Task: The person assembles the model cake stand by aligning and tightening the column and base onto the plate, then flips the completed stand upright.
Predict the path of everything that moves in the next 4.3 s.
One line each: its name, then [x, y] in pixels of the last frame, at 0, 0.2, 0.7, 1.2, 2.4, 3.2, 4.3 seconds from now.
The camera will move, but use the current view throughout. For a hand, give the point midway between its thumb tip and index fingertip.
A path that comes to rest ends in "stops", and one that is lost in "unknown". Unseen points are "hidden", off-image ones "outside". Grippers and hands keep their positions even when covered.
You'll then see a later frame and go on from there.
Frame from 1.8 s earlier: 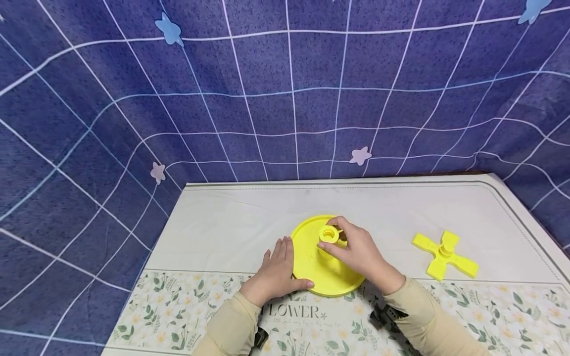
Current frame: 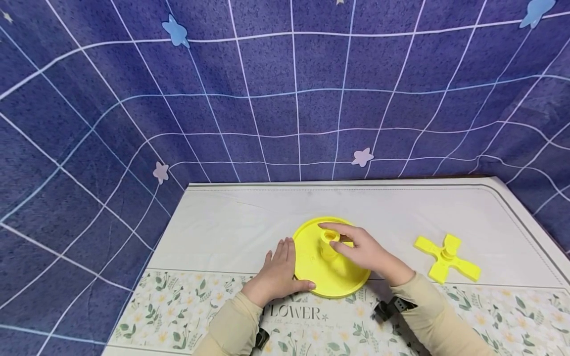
yellow cross-shaped base: [447, 258] [447, 258] [447, 258] [447, 258] [447, 258] [447, 258] [421, 241]
right hand: [320, 233] [319, 235] [320, 237] [321, 231] [321, 234] [459, 255] [427, 231]

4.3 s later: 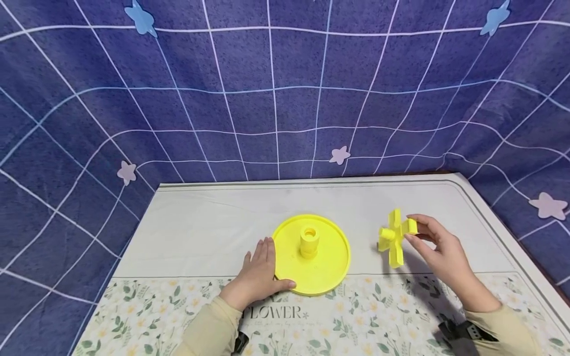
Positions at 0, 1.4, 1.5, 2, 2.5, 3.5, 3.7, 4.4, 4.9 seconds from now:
yellow cross-shaped base: [396, 236] [310, 222] [309, 223] [307, 228] stops
right hand: [401, 226] [296, 228] [292, 232] [287, 240] [324, 215] [316, 256] [323, 246] [331, 230] [320, 251]

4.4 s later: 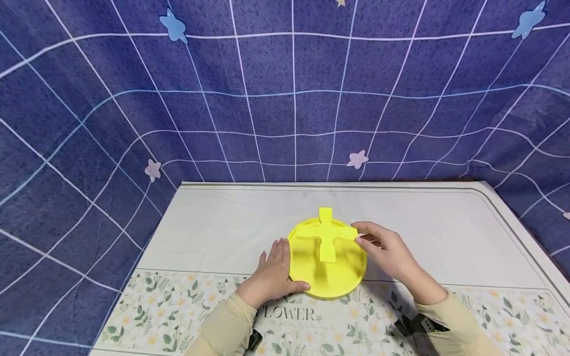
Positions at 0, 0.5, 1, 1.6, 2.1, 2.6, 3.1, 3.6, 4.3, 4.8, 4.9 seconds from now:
right hand: [347, 233] [337, 254] [333, 252] [345, 225] [341, 250] [328, 258] [344, 228] [346, 236] [345, 245] stops

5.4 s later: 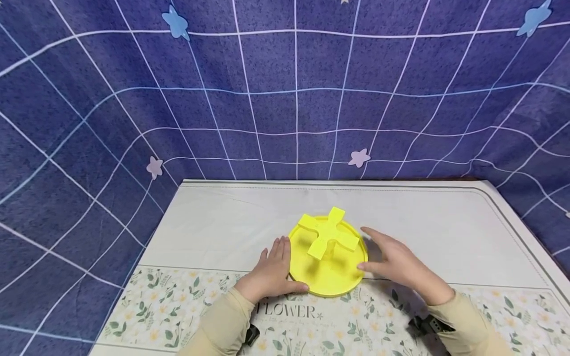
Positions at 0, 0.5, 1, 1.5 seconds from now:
yellow cylindrical column: [329, 248] [329, 246] [333, 236] hidden
yellow cross-shaped base: [328, 230] [327, 230] [331, 215] hidden

